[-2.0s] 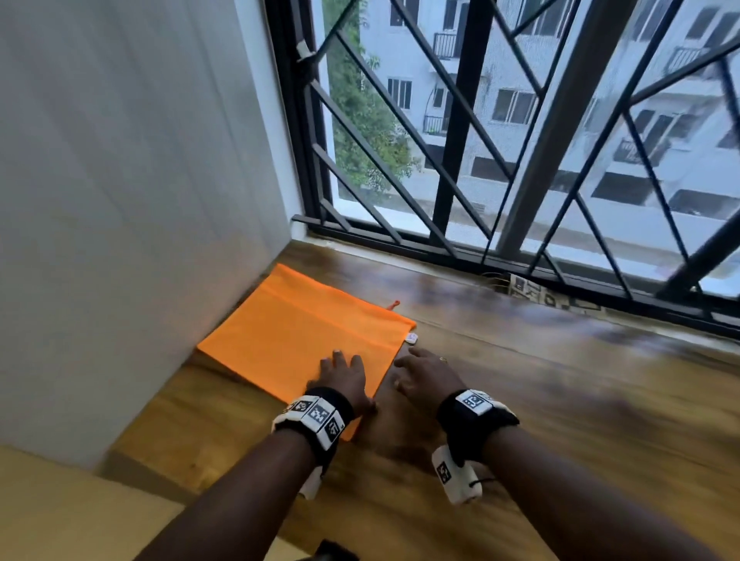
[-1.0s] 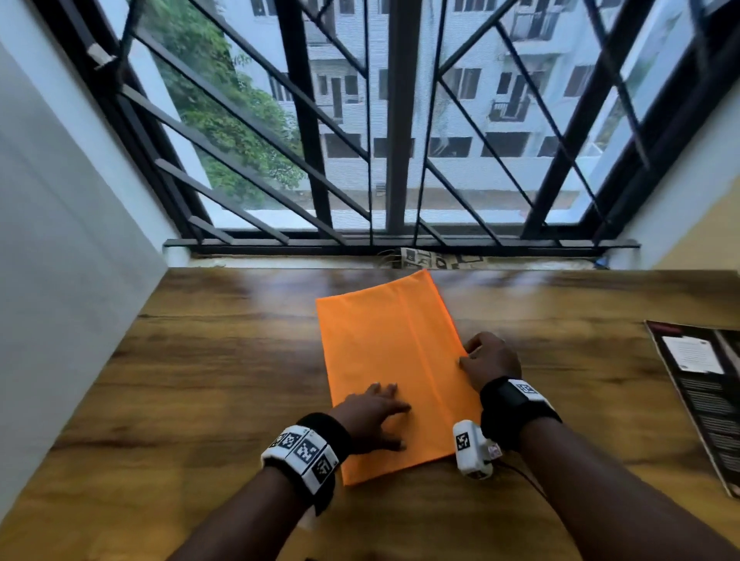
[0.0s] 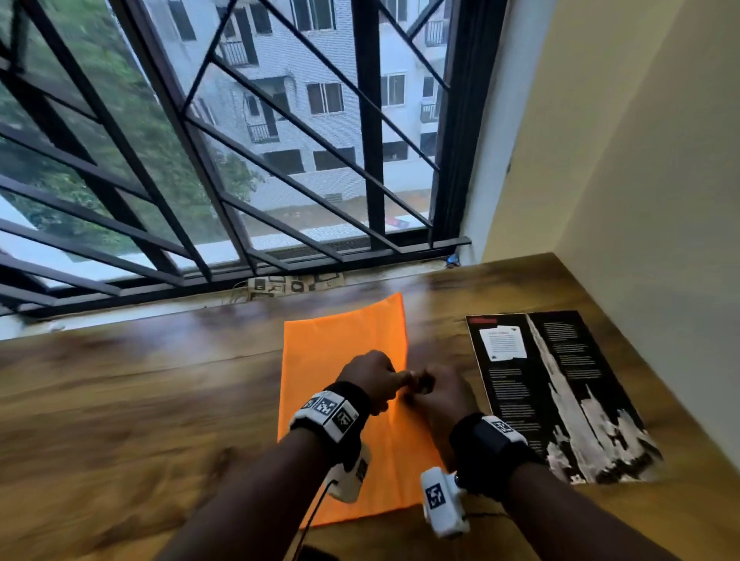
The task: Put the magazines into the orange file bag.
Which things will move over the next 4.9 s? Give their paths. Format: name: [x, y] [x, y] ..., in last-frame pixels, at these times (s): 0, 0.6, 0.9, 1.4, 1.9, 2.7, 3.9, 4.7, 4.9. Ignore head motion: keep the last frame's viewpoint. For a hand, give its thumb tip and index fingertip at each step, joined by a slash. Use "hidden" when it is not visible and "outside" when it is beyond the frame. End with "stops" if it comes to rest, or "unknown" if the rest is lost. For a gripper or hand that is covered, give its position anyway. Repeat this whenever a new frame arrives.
orange mesh file bag: [353, 405] [355, 399] [363, 401] [357, 400] [354, 400] [341, 390] stops
black magazines with tower picture: [557, 390] [557, 390] [557, 390] [557, 390] [557, 390] [545, 390] [539, 379] [520, 295] [532, 295]
left hand: [413, 373]/[391, 397] [396, 365]/[374, 376] [397, 360]/[377, 369] [360, 370]/[349, 356] [322, 359]/[297, 348] [475, 414]/[472, 362] [501, 421]/[495, 372] [483, 286]/[476, 263] [480, 280]/[480, 261]
right hand: [403, 396]/[414, 395] [413, 396]/[408, 373] [421, 348]/[420, 355] [414, 401]/[405, 396] [403, 391]/[388, 375] [575, 376]/[588, 373] [602, 359]/[604, 359] [601, 307]/[592, 288] [604, 307]/[600, 302]

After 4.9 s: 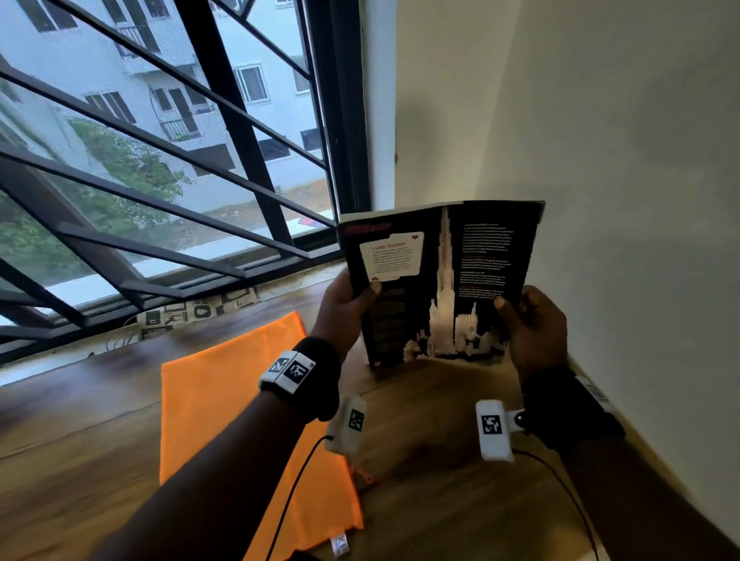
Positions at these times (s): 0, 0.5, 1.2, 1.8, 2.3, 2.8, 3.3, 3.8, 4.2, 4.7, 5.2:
orange mesh file bag: [245, 430] [245, 430] [247, 434] [245, 440] [238, 438] [233, 432] [243, 438] [260, 438] [258, 439] [274, 439] [267, 443]
black magazines with tower picture: [442, 289] [435, 292] [429, 344] [387, 338] [376, 342] [344, 389] [312, 405] [271, 429] [268, 431] [278, 435] [269, 439]
left hand: [376, 289]/[376, 266] [374, 311]/[375, 291] [324, 388]/[292, 383] [288, 390]/[283, 410] [287, 382]/[274, 395] [284, 368]/[277, 371] [314, 383]/[309, 385] [330, 388]/[327, 388] [327, 383]/[321, 385] [296, 409]/[288, 394] [267, 493]/[252, 418]
right hand: [500, 300]/[497, 294] [485, 312]/[479, 301] [474, 360]/[471, 359] [432, 348]/[427, 347] [420, 353]/[419, 357] [392, 385]/[383, 383] [369, 399]/[357, 393] [324, 389]/[314, 406] [321, 403]/[306, 426] [353, 386]/[355, 392] [325, 456]/[330, 420]

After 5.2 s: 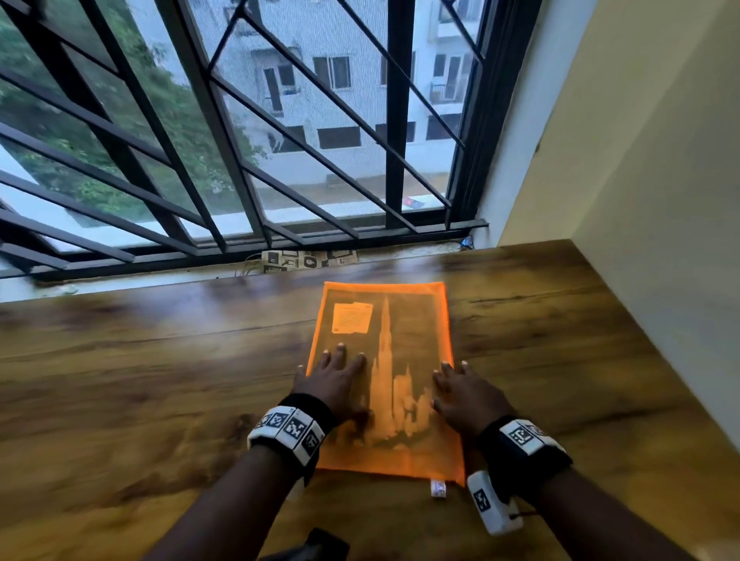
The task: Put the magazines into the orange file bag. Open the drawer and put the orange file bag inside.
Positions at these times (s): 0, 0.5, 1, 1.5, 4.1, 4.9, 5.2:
orange mesh file bag: [383, 372] [412, 392] [427, 399] [506, 437] [550, 522] stops
black magazines with tower picture: [383, 370] [416, 390] [428, 395] [504, 432] [545, 512] stops
left hand: [373, 415]/[362, 353] [391, 407]/[390, 340] [396, 469]/[353, 387] [428, 493]/[396, 400] outside outside outside
right hand: [429, 397]/[431, 371] [432, 460]/[444, 442] [497, 440]/[498, 387] [559, 493]/[554, 444] outside outside outside

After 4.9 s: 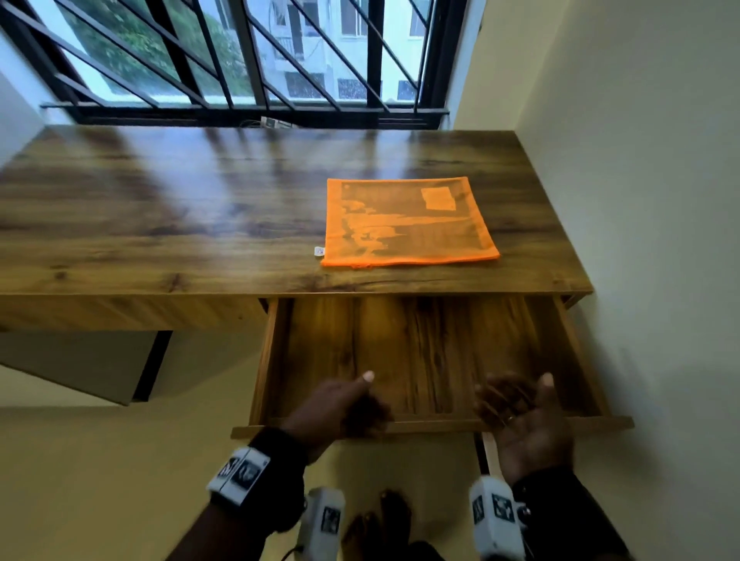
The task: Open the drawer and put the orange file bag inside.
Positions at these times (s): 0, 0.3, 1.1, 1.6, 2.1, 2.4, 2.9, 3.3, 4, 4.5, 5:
orange mesh file bag: [407, 221] [407, 221] [405, 222] [409, 283] [408, 406] [410, 393] [405, 356] [405, 354] [405, 340] hidden hidden
black magazines with tower picture: [407, 220] [407, 220] [407, 219] [409, 281] [408, 405] [411, 391] [405, 353] [406, 352] [405, 338] hidden hidden
wooden desk drawer: [425, 364] [425, 364] [425, 364] [425, 364] [425, 364] [425, 364] [425, 364] [425, 364] [425, 361] [422, 322] [419, 311]
left hand: [371, 379]/[386, 409] [354, 266]/[358, 280] [331, 233]/[319, 237] [334, 273]/[330, 276] [308, 391]/[311, 391] [323, 378]/[323, 378] [319, 382]/[313, 378] [386, 405]/[388, 384] [374, 427]/[394, 386] [371, 334]/[385, 279] [378, 301]/[377, 263]
right hand: [545, 382]/[503, 380] [503, 283]/[492, 290] [477, 230]/[486, 236] [491, 295]/[494, 297] [519, 411]/[524, 404] [515, 392]/[512, 399] [494, 364]/[494, 364] [468, 397]/[460, 379] [451, 409]/[411, 368] [446, 333]/[422, 286] [416, 305]/[414, 270]

